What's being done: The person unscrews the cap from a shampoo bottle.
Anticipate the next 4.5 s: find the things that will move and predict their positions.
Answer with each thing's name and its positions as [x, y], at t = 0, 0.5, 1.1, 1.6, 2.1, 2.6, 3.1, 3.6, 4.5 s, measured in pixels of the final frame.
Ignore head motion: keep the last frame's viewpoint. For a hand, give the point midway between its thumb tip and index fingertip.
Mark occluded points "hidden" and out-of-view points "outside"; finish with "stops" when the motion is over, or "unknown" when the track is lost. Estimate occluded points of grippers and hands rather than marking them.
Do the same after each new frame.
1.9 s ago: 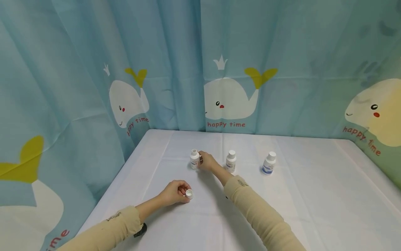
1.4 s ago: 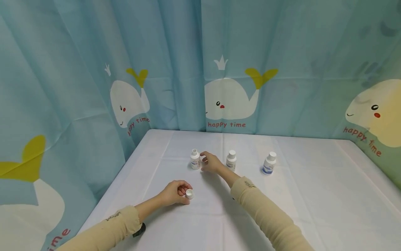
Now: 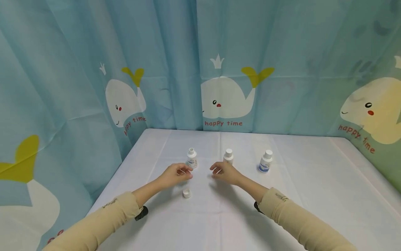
left hand: [192, 174] [199, 164] [216, 154] [226, 147] [228, 140] [230, 141] [231, 147] [230, 153] [231, 154]
right hand: [211, 174] [218, 179] [231, 179] [238, 178] [242, 170] [238, 165] [233, 161] [228, 162] [228, 162]

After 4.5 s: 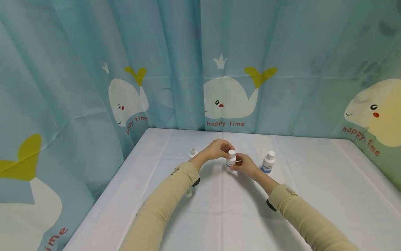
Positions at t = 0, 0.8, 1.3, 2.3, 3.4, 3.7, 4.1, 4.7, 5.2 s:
white Dove shampoo bottle: [231, 162] [232, 159] [232, 158] [237, 154] [235, 165] [236, 167] [238, 161] [238, 157] [239, 156]
white bottle cap: [232, 153] [232, 149] [231, 148] [234, 138] [230, 146] [230, 151] [233, 145] [231, 141] [233, 139]
left hand: [233, 155] [233, 152] [233, 150] [234, 139] [234, 145] [235, 150] [236, 146] [236, 142] [238, 133]
right hand: [230, 163] [231, 160] [233, 160] [237, 153] [233, 164] [233, 166] [234, 160] [234, 155] [237, 154]

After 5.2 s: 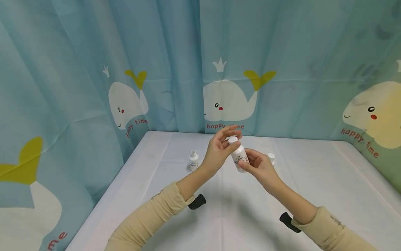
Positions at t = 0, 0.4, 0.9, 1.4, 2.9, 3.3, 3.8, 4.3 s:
white Dove shampoo bottle: [239, 158] [241, 161] [240, 163] [239, 167] [237, 170] stops
white bottle cap: [233, 141] [235, 146] [235, 150] [233, 153] [229, 155] stops
left hand: [238, 135] [235, 140] [236, 147] [233, 153] [236, 150] [233, 150] [233, 156] [231, 158]
right hand: [237, 156] [240, 160] [237, 162] [236, 165] [235, 169] stops

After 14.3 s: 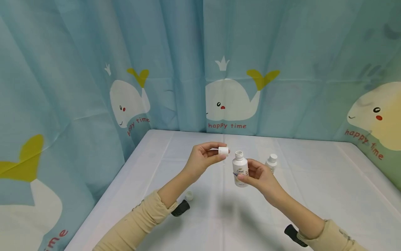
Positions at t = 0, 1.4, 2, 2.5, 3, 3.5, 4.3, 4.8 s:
white Dove shampoo bottle: [241, 171] [241, 172] [239, 172] [238, 170] [235, 168] [234, 165] [232, 163] [231, 164]
white bottle cap: [223, 151] [221, 159] [223, 167] [224, 171] [226, 184] [229, 188] [232, 193] [234, 195]
left hand: [226, 152] [223, 160] [224, 169] [226, 173] [228, 187] [230, 192] [234, 197] [235, 199]
right hand: [238, 169] [239, 171] [238, 171] [236, 171] [234, 168] [233, 166] [230, 163] [230, 163]

